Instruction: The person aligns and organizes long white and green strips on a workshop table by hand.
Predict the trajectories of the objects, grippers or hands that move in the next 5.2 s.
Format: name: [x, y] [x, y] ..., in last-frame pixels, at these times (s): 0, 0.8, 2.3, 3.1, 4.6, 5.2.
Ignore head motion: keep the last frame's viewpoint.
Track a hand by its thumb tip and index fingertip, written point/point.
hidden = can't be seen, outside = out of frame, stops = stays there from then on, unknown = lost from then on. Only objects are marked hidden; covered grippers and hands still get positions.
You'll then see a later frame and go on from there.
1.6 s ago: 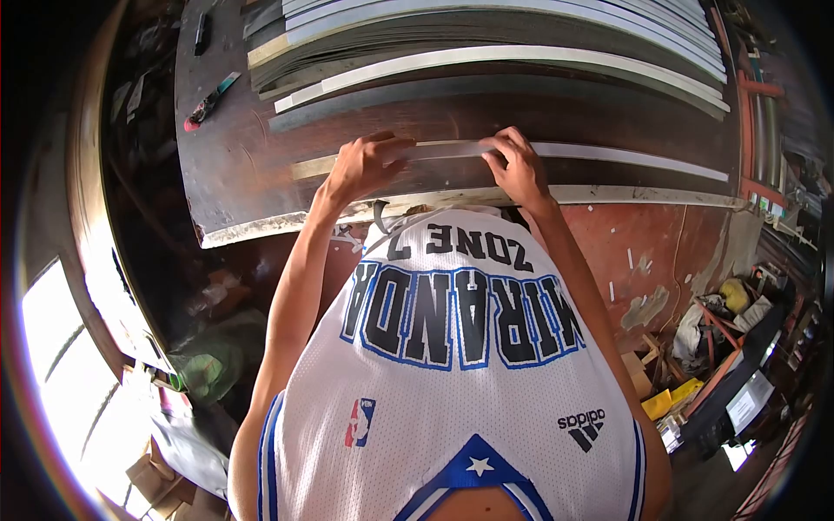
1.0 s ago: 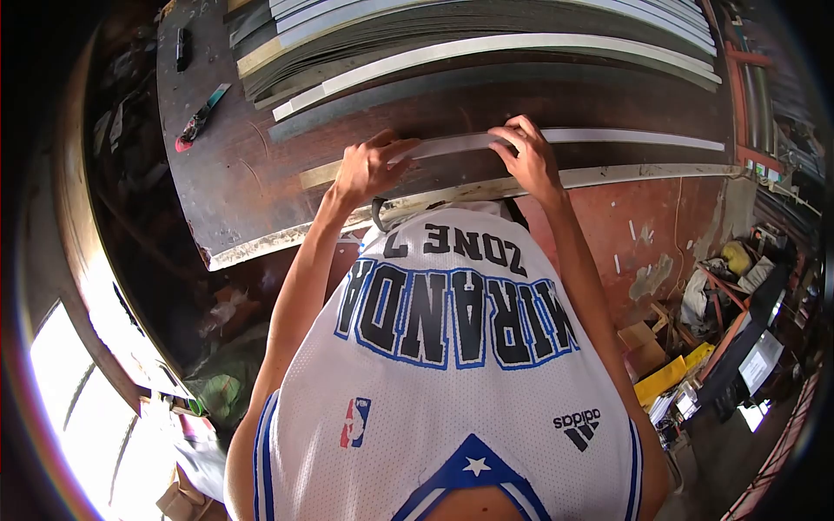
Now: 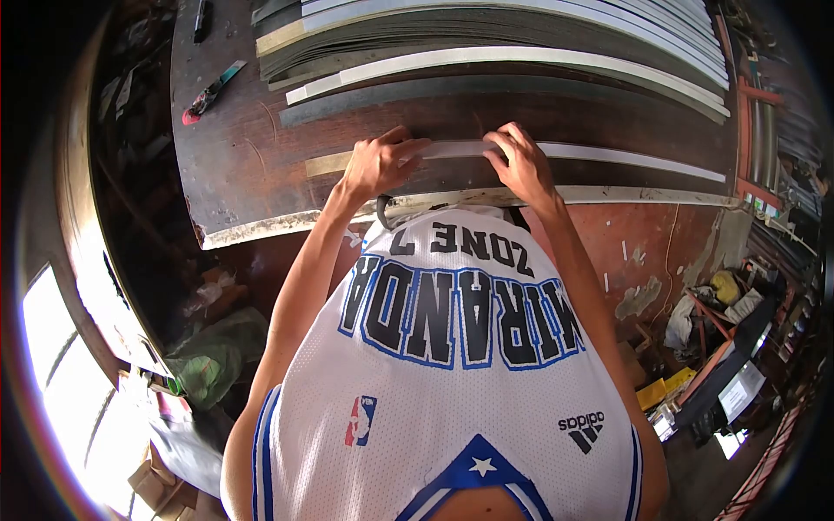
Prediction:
left hand: [414, 157]/[427, 142] [415, 159]/[427, 141] [419, 156]/[436, 138] [375, 160]/[390, 147] [368, 159]/[378, 148] [369, 157]/[379, 145]
right hand: [488, 153]/[489, 139] [476, 152]/[478, 140] [456, 152]/[453, 140] [447, 154]/[444, 140] [421, 153]/[419, 142] [413, 151]/[412, 140]

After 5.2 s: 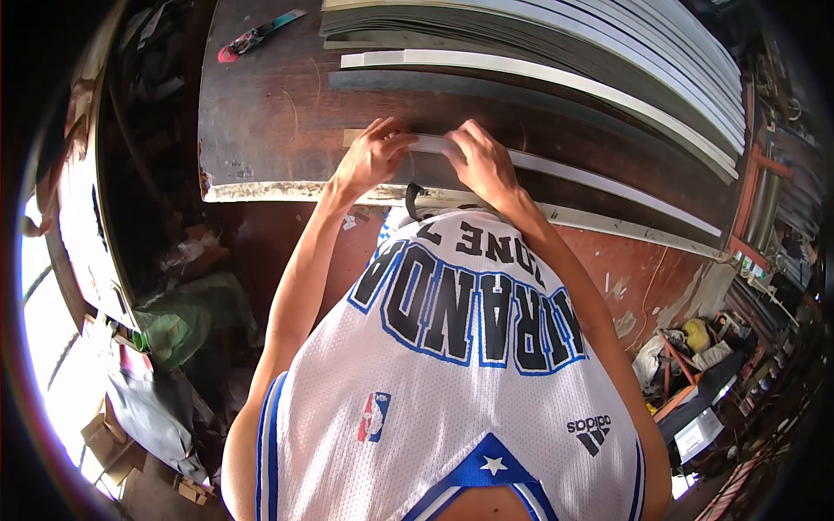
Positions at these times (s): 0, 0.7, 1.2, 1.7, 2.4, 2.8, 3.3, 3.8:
white strip with tan end: [550, 167] [551, 168] [543, 166] [545, 168] [542, 167] [545, 168] [460, 150] [447, 148]
left hand: [401, 146]/[416, 137] [402, 148]/[415, 138] [377, 150]/[384, 128] [380, 149]/[385, 130] [379, 148]/[385, 128] [378, 144]/[384, 129] [291, 132]/[290, 117] [384, 164]/[382, 132]
right hand: [447, 151]/[449, 140] [443, 164]/[435, 154] [430, 160]/[429, 147] [424, 152]/[424, 139] [422, 152]/[419, 138] [430, 160]/[406, 149] [485, 178]/[480, 150] unknown

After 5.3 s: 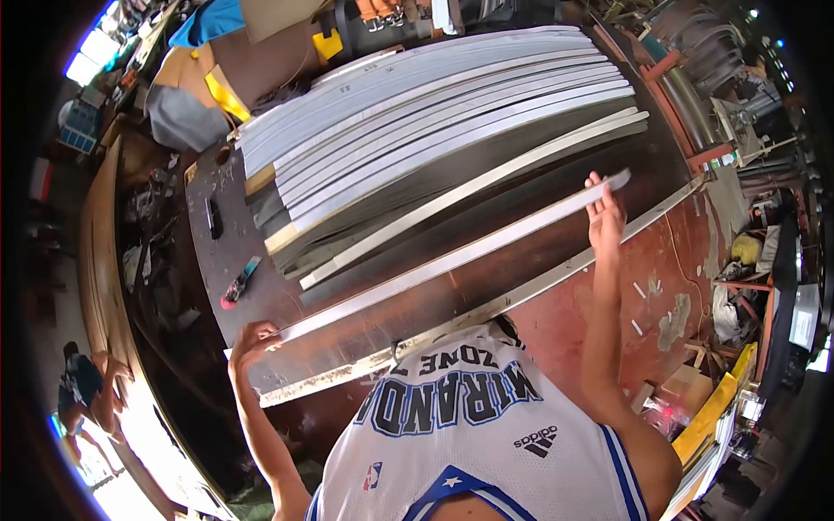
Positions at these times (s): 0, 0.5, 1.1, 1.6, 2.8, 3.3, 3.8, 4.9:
white strip with tan end: [453, 259] [444, 95] [436, 98] [439, 93] [411, 106] [414, 107] [414, 107] hidden
left hand: [279, 340]/[278, 338] [239, 235]/[240, 221] [295, 163]/[298, 154] [306, 156]/[310, 148] [327, 155]/[331, 141] [316, 213]/[315, 206] [356, 295]/[351, 283] [346, 324]/[345, 313]
right hand: [608, 185]/[604, 177] [599, 33]/[595, 32] [499, 58]/[502, 52] [511, 64]/[515, 64] [586, 238]/[593, 223] [581, 238]/[592, 223] [561, 236]/[569, 218] [611, 162]/[608, 159]

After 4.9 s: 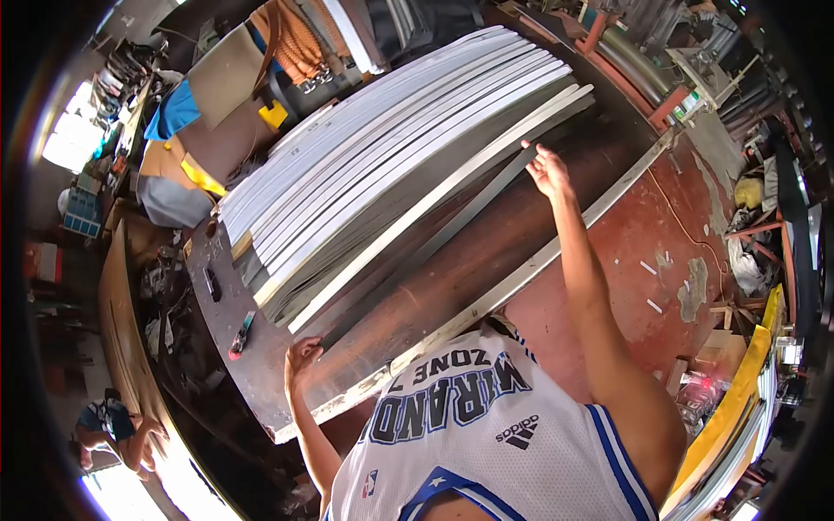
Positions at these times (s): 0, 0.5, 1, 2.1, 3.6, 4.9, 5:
dark green strip: [446, 234] [470, 256] [439, 285] stops
long white strip: [430, 199] [430, 199] [430, 199] [427, 202] [471, 211] [452, 285] [453, 297]
left hand: [320, 348]/[319, 339] [288, 400]/[287, 396] [274, 399]/[270, 395] [321, 301]/[314, 302] [298, 358]/[295, 354] [275, 412]/[279, 412] [277, 411]/[281, 410]
right hand: [537, 144]/[535, 142] [599, 136]/[599, 134] [584, 174]/[585, 176] [515, 188]/[517, 178] [592, 88]/[587, 87] [616, 161]/[611, 160] [612, 166]/[609, 166]

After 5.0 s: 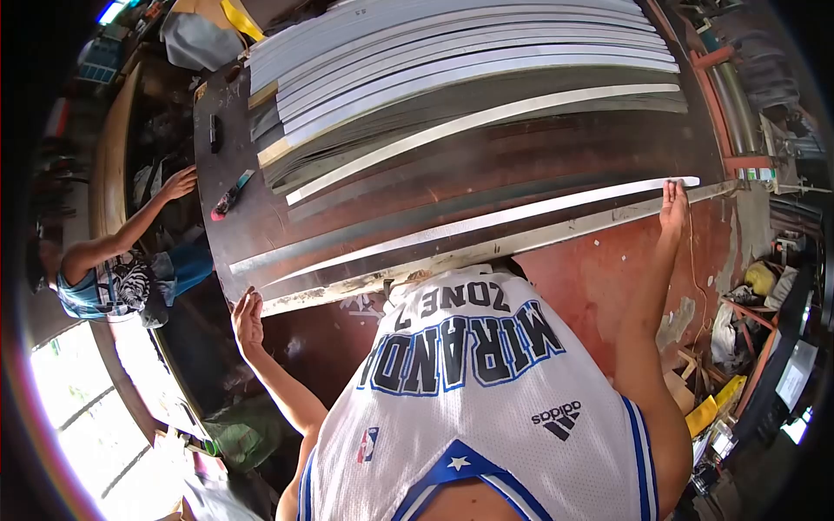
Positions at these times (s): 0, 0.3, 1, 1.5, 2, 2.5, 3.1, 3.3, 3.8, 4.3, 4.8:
dark green strip: [440, 211] [440, 211] [429, 216] [393, 221] [371, 229] stops
long white strip: [472, 221] [456, 233] [444, 241] [419, 241] [399, 244] [400, 241] [396, 239] stops
left hand: [244, 291]/[248, 291] [239, 295]/[241, 299] [371, 237]/[367, 220] [288, 256]/[285, 242] [507, 219]/[510, 198] [533, 206]/[541, 191] [534, 198]/[541, 180] stops
right hand: [680, 180]/[676, 177] [651, 182]/[650, 183] [617, 197]/[616, 198] [572, 205]/[572, 206] [566, 207]/[566, 206] [591, 189]/[591, 179] stops

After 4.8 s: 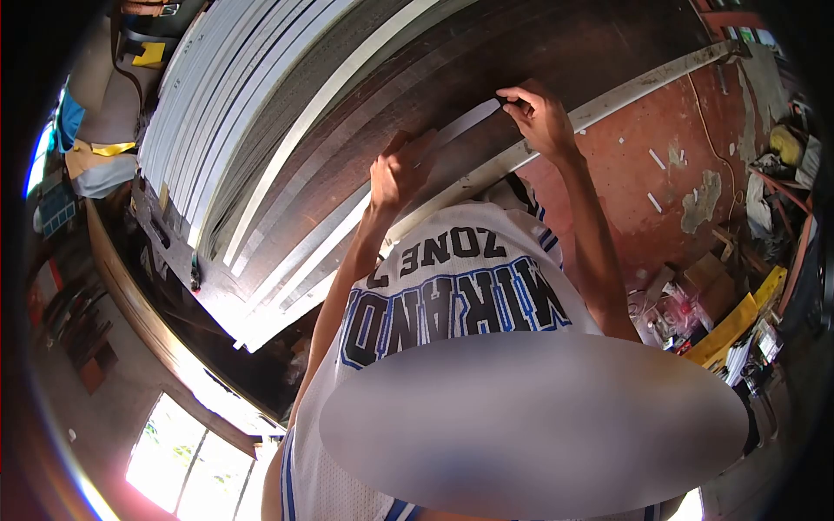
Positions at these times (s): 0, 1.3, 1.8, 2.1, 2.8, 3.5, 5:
long white strip: [341, 231] [330, 234] [327, 236] [326, 236] [322, 237] [310, 245] [300, 252]
left hand: [432, 156]/[433, 133] [422, 157]/[423, 137] [419, 159]/[420, 139] [418, 160]/[420, 139] [412, 161]/[416, 139] [400, 166]/[405, 145] [368, 195]/[366, 175]
right hand: [506, 106]/[500, 93] [488, 114]/[482, 100] [486, 114]/[480, 101] [484, 115]/[478, 103] [488, 127]/[469, 110] [451, 132]/[444, 120] [455, 131]/[444, 120]

